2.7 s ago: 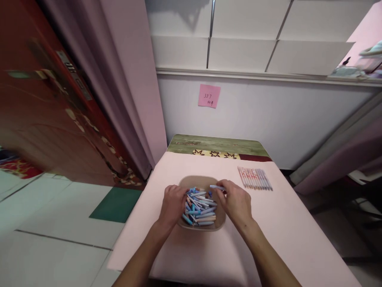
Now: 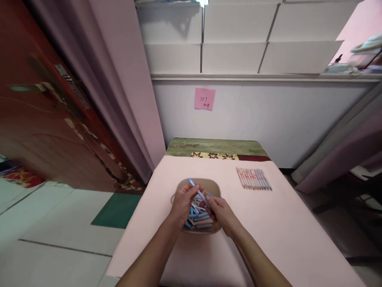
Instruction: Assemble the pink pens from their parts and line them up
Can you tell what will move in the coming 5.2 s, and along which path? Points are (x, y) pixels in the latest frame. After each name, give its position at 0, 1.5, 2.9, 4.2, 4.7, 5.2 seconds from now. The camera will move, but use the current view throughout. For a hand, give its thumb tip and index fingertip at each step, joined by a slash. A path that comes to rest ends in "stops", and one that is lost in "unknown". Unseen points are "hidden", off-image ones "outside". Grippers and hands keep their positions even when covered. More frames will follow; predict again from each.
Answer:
left hand: (201, 186)/(199, 186) (183, 215)/(187, 222) (178, 219)/(188, 220) unknown
right hand: (206, 195)/(203, 206) (201, 209)/(200, 213) (204, 208)/(204, 202) (221, 215)/(220, 202) (225, 213)/(221, 205) (225, 219)/(223, 206)

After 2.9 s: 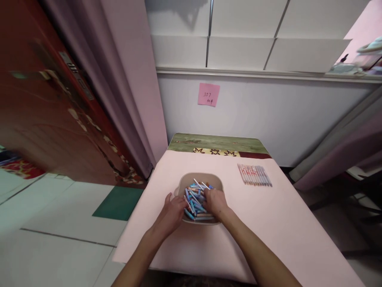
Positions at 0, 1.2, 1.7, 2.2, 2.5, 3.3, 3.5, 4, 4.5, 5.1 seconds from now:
beige basket of pen parts: (201, 199) (200, 201) (202, 196) (202, 204) (201, 200) (182, 190) (182, 189) (182, 187) stops
bunch of pink pens: (255, 175) (255, 175) (255, 175) (255, 175) (255, 175) (255, 175) (255, 175) (249, 172) (237, 178) (240, 205)
right hand: (206, 200)/(206, 195) (223, 207)/(223, 195) (227, 205)/(223, 198) (228, 210)/(225, 199) (226, 208)/(224, 197) (206, 193)/(204, 193) (221, 182)/(226, 175) (245, 169)/(263, 167) (241, 187)/(239, 173) (244, 217)/(245, 187)

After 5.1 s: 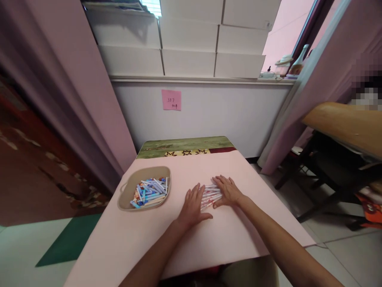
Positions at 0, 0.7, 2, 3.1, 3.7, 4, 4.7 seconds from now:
bunch of pink pens: (209, 197) (195, 214) (195, 219) stops
pink pen: hidden hidden hidden (190, 193) (190, 184) (192, 185) (188, 183)
left hand: (212, 218)/(205, 188) (190, 229)/(183, 205) (167, 211)/(169, 200) (187, 196)/(188, 194) (189, 189)/(187, 187) (190, 188)/(189, 187) (183, 183)/(184, 185)
right hand: (214, 208)/(213, 180) (200, 223)/(199, 199) (200, 205)/(197, 203) (197, 203)/(195, 202) (203, 178)/(203, 181) (200, 179)/(201, 184) (197, 182)/(197, 185)

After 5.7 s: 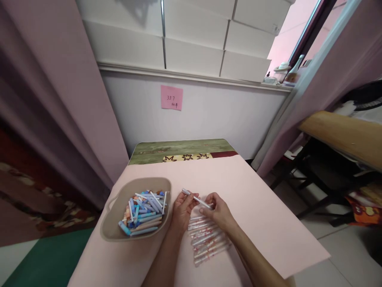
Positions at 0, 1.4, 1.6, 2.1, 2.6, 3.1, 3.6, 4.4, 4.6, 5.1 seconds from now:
pink pen: (196, 199) (185, 195) (190, 196) (188, 191) (193, 190) stops
pink pen: hidden hidden hidden hidden hidden (210, 198) (197, 204) (198, 200) stops
white pen refill: hidden (200, 200) (198, 201) (200, 188) (194, 189) stops
right hand: (200, 207)/(204, 204) (227, 196)/(226, 197) (208, 201)/(209, 200) (206, 191)/(207, 196) (214, 206)/(211, 206) (217, 204)/(216, 205) (204, 209)/(199, 219) (206, 203)/(205, 214) stops

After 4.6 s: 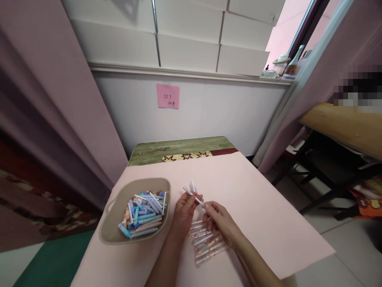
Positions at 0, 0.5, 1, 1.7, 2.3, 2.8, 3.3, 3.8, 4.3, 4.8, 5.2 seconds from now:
pink pen: (197, 199) (197, 198) (183, 190) (185, 191) (190, 192) (191, 192) (193, 194) hidden hidden hidden hidden
white pen refill: hidden hidden (204, 207) (207, 185) (204, 180) (205, 186) (207, 192) stops
left hand: (195, 196)/(195, 195) (195, 196)/(195, 194) (189, 193)/(189, 192) (191, 195)/(187, 193) (193, 201)/(190, 191) (193, 202)/(190, 191) (193, 210)/(190, 203) (214, 209)/(213, 204) (213, 209)/(209, 206) (209, 211)/(206, 208) (208, 208)/(205, 205)
right hand: (206, 204)/(205, 211) (206, 203)/(206, 211) (211, 211)/(213, 208) (217, 187)/(219, 187) (212, 185)/(210, 182) (208, 195)/(207, 197) (217, 219)/(215, 218) (221, 215)/(216, 222) (217, 222)/(215, 225) (216, 218)/(214, 227) (214, 220)/(214, 225)

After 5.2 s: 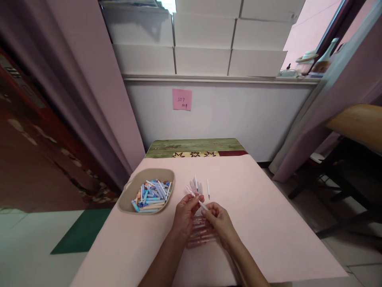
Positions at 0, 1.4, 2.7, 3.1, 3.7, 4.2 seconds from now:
right hand: (203, 208)/(205, 214) (210, 191)/(210, 190) (209, 193)/(208, 198) (204, 198)/(204, 204) (208, 188)/(202, 199) (204, 193)/(204, 199)

